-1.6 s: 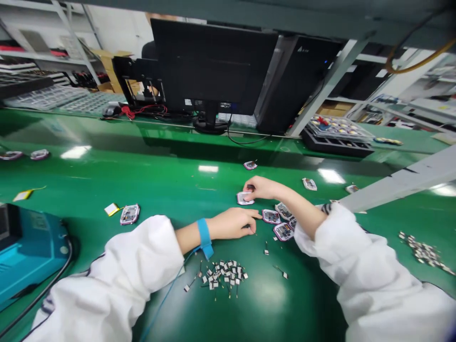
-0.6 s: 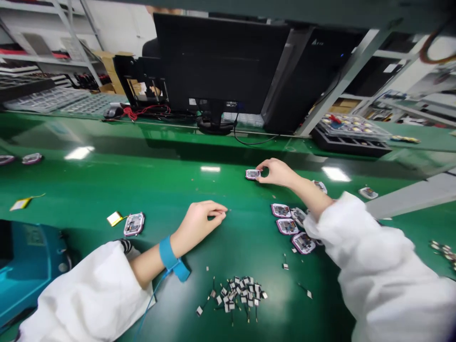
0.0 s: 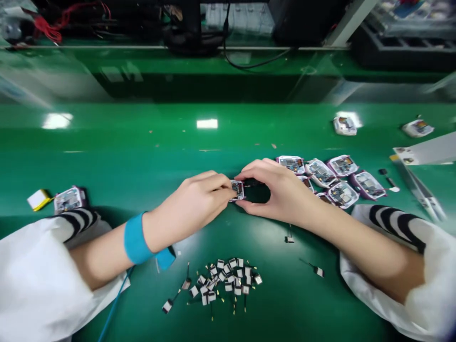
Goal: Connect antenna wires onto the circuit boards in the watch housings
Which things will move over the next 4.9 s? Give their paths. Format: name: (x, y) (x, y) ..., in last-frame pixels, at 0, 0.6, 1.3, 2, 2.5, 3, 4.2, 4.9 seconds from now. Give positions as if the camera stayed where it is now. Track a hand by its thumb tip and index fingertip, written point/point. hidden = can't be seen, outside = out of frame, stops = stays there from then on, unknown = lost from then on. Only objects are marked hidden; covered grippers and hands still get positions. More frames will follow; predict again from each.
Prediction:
thin black pry tool: hidden (252, 182) (253, 182) (254, 182) (250, 180) (277, 165) (254, 198) (256, 195)
right hand: (241, 200)/(237, 182) (240, 198)/(238, 183) (240, 198)/(238, 181) (240, 198)/(237, 180) (236, 196)/(236, 180) (271, 167)/(257, 169) (256, 191)/(251, 197) (257, 193)/(260, 206)

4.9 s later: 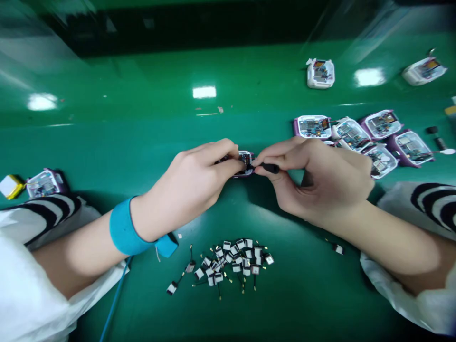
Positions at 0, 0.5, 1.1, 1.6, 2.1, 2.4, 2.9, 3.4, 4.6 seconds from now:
purple watch housing: (242, 163) (242, 163) (236, 183) (249, 186) (252, 191) (252, 182) (253, 182) (246, 185) (166, 74)
white watch housing: (321, 73) (321, 73) (321, 73) (321, 73) (321, 73) (321, 73) (321, 73) (321, 73) (256, 74)
thin black pry tool: (269, 167) (319, 132) (265, 185) (268, 193) (276, 199) (284, 193) (300, 169) hidden hidden
small square antenna with wire: (242, 163) (242, 163) (237, 185) (250, 187) (253, 193) (256, 186) (256, 188) hidden hidden
left hand: (232, 167)/(241, 173) (238, 169)/(244, 163) (232, 197)/(264, 140) (243, 200)/(269, 140) (245, 208)/(271, 146) (245, 200)/(262, 142) (252, 206)/(255, 140) (246, 205)/(250, 153) (170, 89)/(152, 44)
right hand: (270, 165)/(275, 181) (320, 130)/(364, 138) (246, 191)/(247, 181) (268, 177)/(260, 178) (257, 179)/(257, 182) (269, 174)/(255, 166) (261, 170)/(253, 169) (253, 174)/(254, 176) (256, 81)/(244, 74)

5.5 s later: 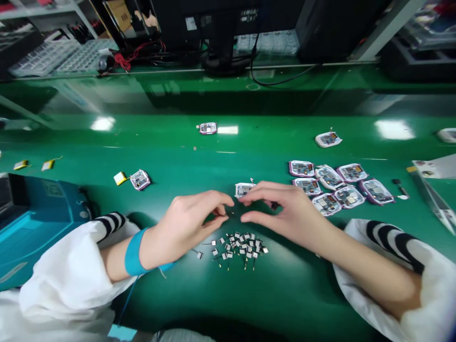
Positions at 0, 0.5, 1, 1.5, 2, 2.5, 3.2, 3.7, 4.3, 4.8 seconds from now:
white watch housing: (244, 190) (244, 190) (251, 188) stops
thin black pry tool: (274, 204) (281, 204) hidden hidden hidden hidden (275, 189) (284, 187) (277, 187) (265, 195)
small square antenna with wire: (229, 213) (247, 200) (250, 189) (253, 188) (254, 188) (254, 188) (254, 188) (253, 188) (253, 189) hidden
left hand: (222, 215)/(229, 209) (245, 203)/(250, 201) (250, 195)/(251, 196) (250, 196)/(252, 196) (252, 197)/(255, 196) (249, 197)/(254, 196) (249, 198)/(255, 197) (253, 199)/(258, 198) (250, 197)/(254, 195) (248, 196)/(246, 199)
right hand: (243, 217)/(239, 204) (255, 202)/(253, 205) (254, 201)/(253, 181) (254, 197)/(255, 185) (255, 197)/(255, 186) (254, 197)/(255, 185) (255, 196)/(256, 184) (276, 186)/(266, 186) (272, 188)/(272, 185) (263, 195)/(262, 196)

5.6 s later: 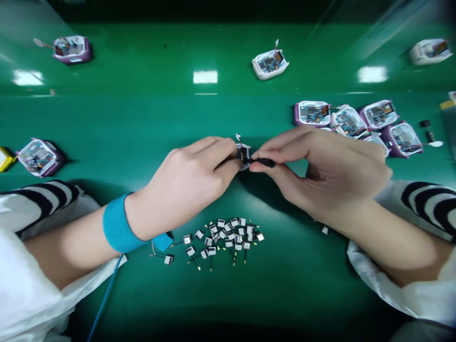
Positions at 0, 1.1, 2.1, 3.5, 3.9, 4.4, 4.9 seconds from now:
white watch housing: (242, 157) (235, 163) (245, 175) (251, 166) (245, 169) (243, 167) (132, 48)
white watch housing: (269, 64) (269, 64) (269, 64) (269, 64) (269, 64) (269, 64) (192, 63)
left hand: (231, 165)/(228, 171) (220, 169)/(268, 108) (233, 189)/(260, 123) (248, 189)/(242, 131) (249, 193)/(236, 146) (248, 191)/(238, 145) (140, 73)/(113, 13)
right hand: (261, 159)/(270, 173) (241, 166)/(245, 159) (254, 163)/(249, 161) (247, 149)/(251, 154) (253, 158)/(246, 159) (249, 153)/(249, 157) (198, 80)/(182, 13)

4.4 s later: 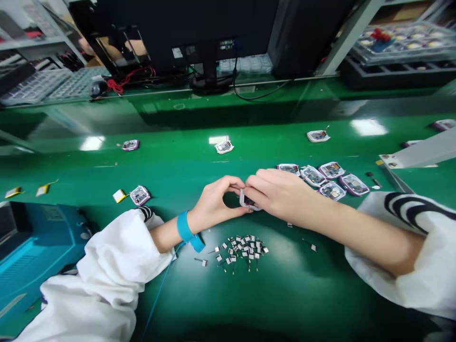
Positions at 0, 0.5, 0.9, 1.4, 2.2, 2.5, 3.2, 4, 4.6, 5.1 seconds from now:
white watch housing: (249, 199) (194, 144) (191, 149) stops
white watch housing: (224, 146) (219, 145) (241, 186) (248, 193) (248, 190) stops
small square antenna with wire: hidden (219, 247) (219, 255) (236, 205) (242, 195) (240, 194) (238, 194) stops
left hand: (253, 211)/(246, 189) (195, 152)/(189, 134) (220, 259)/(219, 243) (239, 212)/(239, 209) (242, 195)/(247, 194) (243, 199)/(248, 196) stops
right hand: (251, 192)/(252, 195) (223, 153)/(217, 129) (246, 193)/(239, 163) (245, 215)/(240, 207) (253, 205)/(250, 176) (250, 200)/(246, 181) (251, 201)/(249, 184) (251, 199)/(249, 184) (251, 198)/(250, 184) (250, 202)/(249, 184)

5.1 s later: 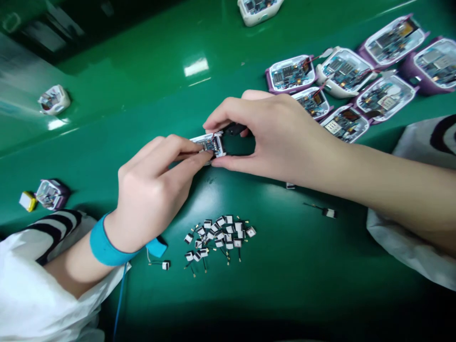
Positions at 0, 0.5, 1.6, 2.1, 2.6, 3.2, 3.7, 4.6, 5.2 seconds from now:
thin black pry tool: (236, 129) (247, 124) (234, 151) (244, 138) (243, 139) (240, 140) (242, 140) (243, 135) (224, 149)
left hand: (202, 163)/(212, 155) (204, 165)/(213, 158) (198, 164)/(208, 161) (203, 162)/(209, 159) (202, 161)/(212, 159) (203, 155)/(205, 164) (203, 163)/(208, 157) (207, 160)/(208, 164) (199, 162)/(205, 165)
right hand: (215, 166)/(208, 131) (231, 128)/(226, 132) (227, 165)/(217, 153) (234, 144)/(224, 147) (230, 145)/(227, 144) (233, 148)/(227, 145) (232, 146)/(231, 147) (233, 145)/(229, 145) (215, 157)/(217, 152)

